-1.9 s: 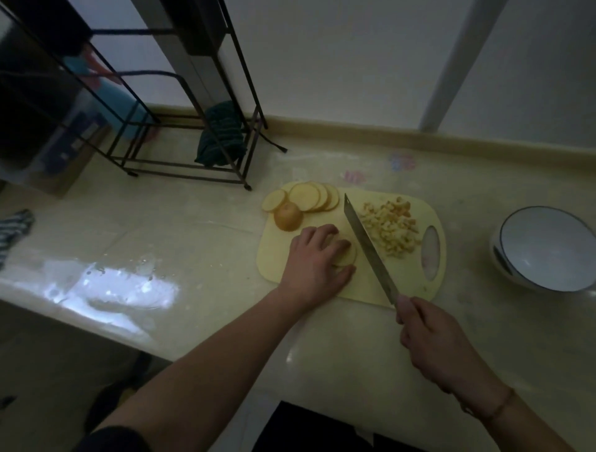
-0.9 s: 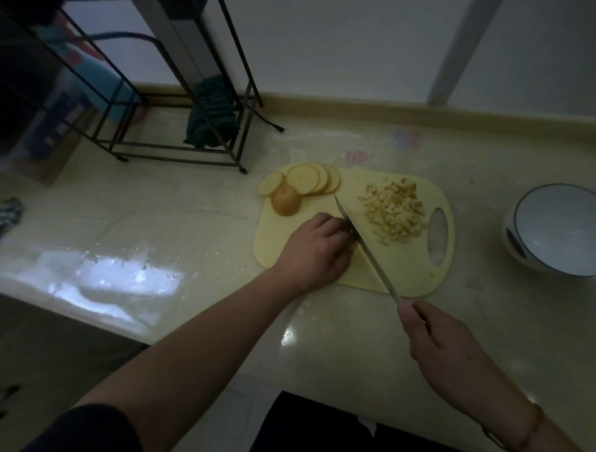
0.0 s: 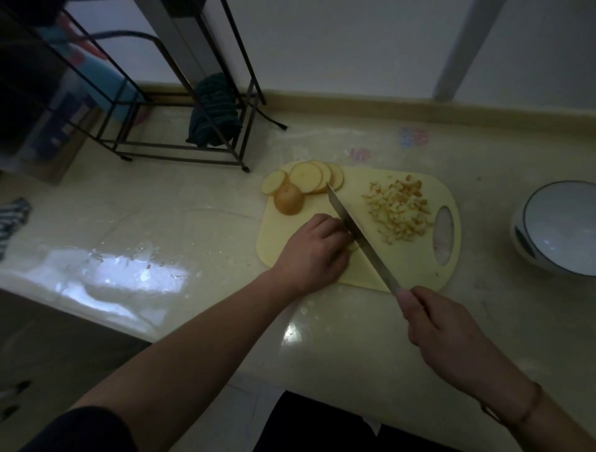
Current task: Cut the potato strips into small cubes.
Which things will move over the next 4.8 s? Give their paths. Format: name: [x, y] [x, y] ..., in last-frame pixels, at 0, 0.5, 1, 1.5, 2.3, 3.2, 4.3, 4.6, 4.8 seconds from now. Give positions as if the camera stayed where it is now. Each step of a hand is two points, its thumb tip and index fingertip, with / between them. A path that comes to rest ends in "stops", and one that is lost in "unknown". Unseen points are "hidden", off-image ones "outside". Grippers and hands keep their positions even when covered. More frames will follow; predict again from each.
steel cleaver: [363, 242] [363, 247] [369, 232] [361, 242] [357, 237] [363, 260] [348, 249] [352, 257] [342, 238]
left hand: [345, 250]/[346, 237] [344, 250]/[349, 234] [346, 251]/[351, 235] [347, 252]/[347, 242] [344, 251]/[349, 239] [341, 252]/[342, 242] [336, 252]/[337, 245] [338, 251]/[341, 246] [340, 250]/[342, 248]
right hand: [401, 289]/[412, 325] [401, 304]/[402, 331] [407, 270]/[411, 306] [399, 289]/[413, 326] [390, 277]/[399, 311] [407, 314]/[413, 351] [390, 303]/[387, 328] [393, 317]/[401, 346] [377, 287]/[383, 317]

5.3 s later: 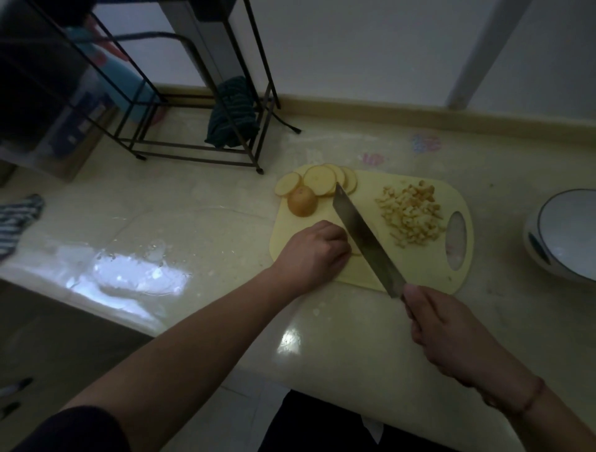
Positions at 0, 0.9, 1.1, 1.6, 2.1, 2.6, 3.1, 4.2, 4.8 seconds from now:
steel cleaver: [369, 242] [355, 241] [370, 241] [359, 249] [351, 244] [361, 237] [363, 267] [455, 269] [396, 245]
potato slices cut into strips: [355, 244] [355, 244] [355, 244] [355, 244] [355, 244] [355, 244] [355, 244] [369, 242] [356, 238]
left hand: [349, 252]/[346, 251] [347, 251]/[349, 248] [347, 252]/[346, 251] [344, 251]/[345, 249] [343, 251]/[344, 250] [344, 252]/[346, 248] [351, 265]/[339, 250] [362, 253]/[388, 224] [362, 252]/[355, 225]
right hand: [406, 284]/[416, 321] [390, 285]/[399, 319] [408, 274]/[414, 314] [398, 293]/[405, 330] [389, 294]/[390, 321] [401, 268]/[408, 304] [376, 314]/[398, 324] [521, 342]/[479, 364] [419, 303]/[414, 335]

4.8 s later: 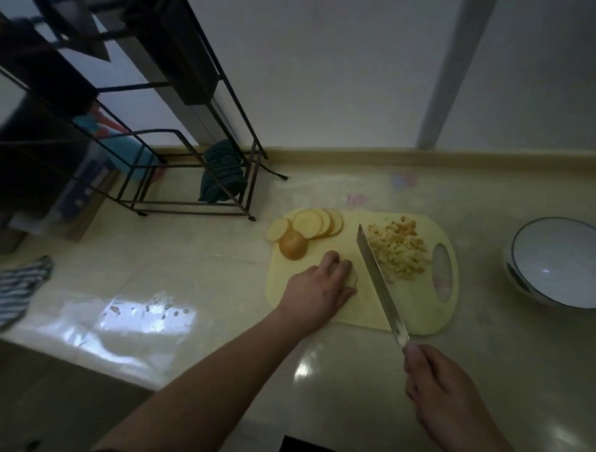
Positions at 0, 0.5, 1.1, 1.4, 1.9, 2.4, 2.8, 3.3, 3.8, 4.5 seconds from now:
steel cleaver: [381, 285] [365, 279] [359, 285] [359, 277] [365, 270] [367, 288] [370, 290] [367, 279] [375, 272] [368, 289]
potato slices cut into strips: [346, 277] [351, 278] [348, 282] [351, 280] [355, 276] [360, 281] stops
left hand: [353, 290]/[344, 264] [346, 289]/[344, 256] [348, 298]/[340, 259] [351, 292]/[341, 262] [358, 291]/[348, 256] [355, 288]/[359, 276] [355, 286]/[361, 275] [356, 285]/[360, 276] [357, 286]/[357, 281] [353, 287]/[356, 281]
right hand: [407, 343]/[406, 375] [384, 339]/[383, 368] [376, 340]/[380, 369] [380, 328]/[381, 359] [395, 322]/[402, 352] [395, 343]/[401, 371] [397, 345]/[408, 379] [395, 331]/[395, 359] [408, 325]/[409, 356] [401, 346]/[406, 377]

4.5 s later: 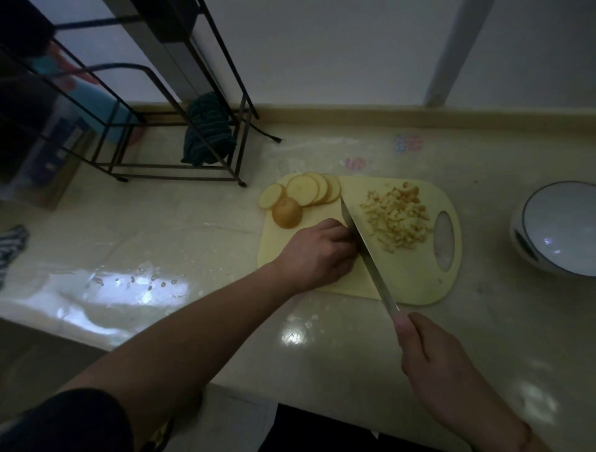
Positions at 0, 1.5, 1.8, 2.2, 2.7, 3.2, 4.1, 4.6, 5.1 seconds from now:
steel cleaver: [368, 257] [359, 259] [356, 250] [373, 249] [358, 251] [356, 242] [355, 253] [350, 254] [351, 257]
left hand: [350, 257]/[353, 251] [347, 257]/[349, 252] [349, 258]/[348, 256] [347, 257]/[348, 254] [348, 257]/[347, 251] [348, 256]/[347, 250] [339, 261]/[333, 244] [341, 257]/[340, 251] [343, 258]/[346, 252]
right hand: [402, 316]/[405, 347] [390, 309]/[394, 345] [381, 293]/[386, 330] [403, 282]/[404, 323] [386, 289]/[392, 327] [385, 277]/[388, 314] [385, 300]/[394, 335] [381, 298]/[390, 333] [379, 307]/[385, 337]

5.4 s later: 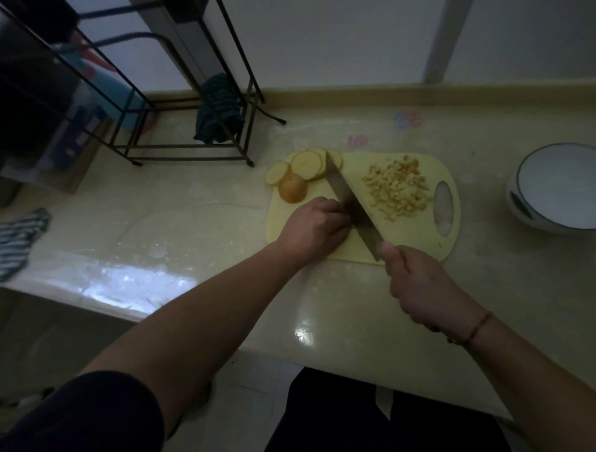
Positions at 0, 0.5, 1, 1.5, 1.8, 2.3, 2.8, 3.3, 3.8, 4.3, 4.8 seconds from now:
steel cleaver: [354, 208] [353, 211] [354, 224] [362, 212] [348, 216] [345, 223] [340, 210] [388, 193] [382, 186] [376, 211] [380, 214]
left hand: [349, 224]/[348, 223] [340, 229]/[340, 221] [342, 226]/[343, 222] [344, 226]/[342, 222] [336, 228]/[334, 224] [335, 227]/[337, 224] [336, 227]/[336, 225] [354, 211]/[352, 207] [338, 210]/[345, 206] [405, 223]/[390, 206] [378, 198]/[365, 199]
right hand: [382, 239]/[388, 274] [384, 248]/[390, 283] [386, 266]/[396, 302] [395, 243]/[397, 281] [381, 256]/[390, 290] [377, 267]/[386, 299] [370, 242]/[381, 276] [423, 221]/[420, 256] [418, 234]/[431, 253] [399, 253]/[424, 252] [402, 249]/[434, 258]

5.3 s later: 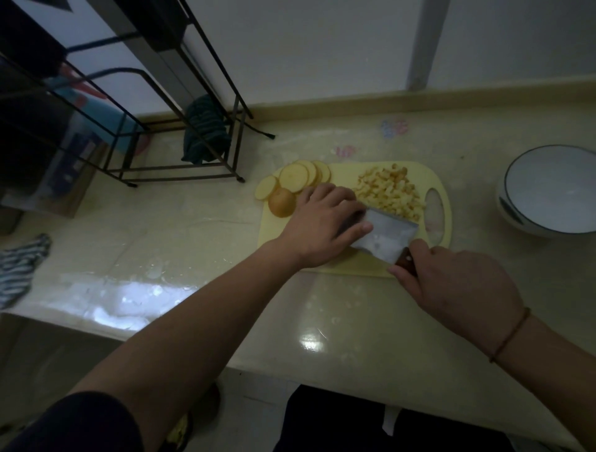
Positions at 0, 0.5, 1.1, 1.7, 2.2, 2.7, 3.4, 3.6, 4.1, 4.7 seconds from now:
steel cleaver: [368, 229] [367, 231] [362, 230] [365, 237] [365, 238] [366, 235] [379, 220] [363, 229] [355, 228] [361, 229]
stack of round potato slices: [295, 177] [295, 177] [320, 172] [330, 168] [331, 156] [306, 145] [317, 228] [327, 235] [336, 234] [345, 244]
left hand: [367, 221]/[360, 206] [365, 212]/[368, 194] [327, 183]/[324, 158] [330, 182]/[332, 153] [337, 169]/[336, 139] [316, 159]/[304, 124] [337, 237]/[312, 206] [335, 251]/[320, 214] [348, 249]/[336, 217] [356, 253]/[344, 224]
right hand: [394, 269]/[426, 270] [392, 269]/[423, 274] [402, 270]/[430, 273] [405, 279]/[433, 281] [404, 280]/[433, 283] [407, 281]/[430, 293] [421, 256]/[424, 294] [401, 265]/[408, 300] [393, 259]/[405, 294] [398, 253]/[418, 290]

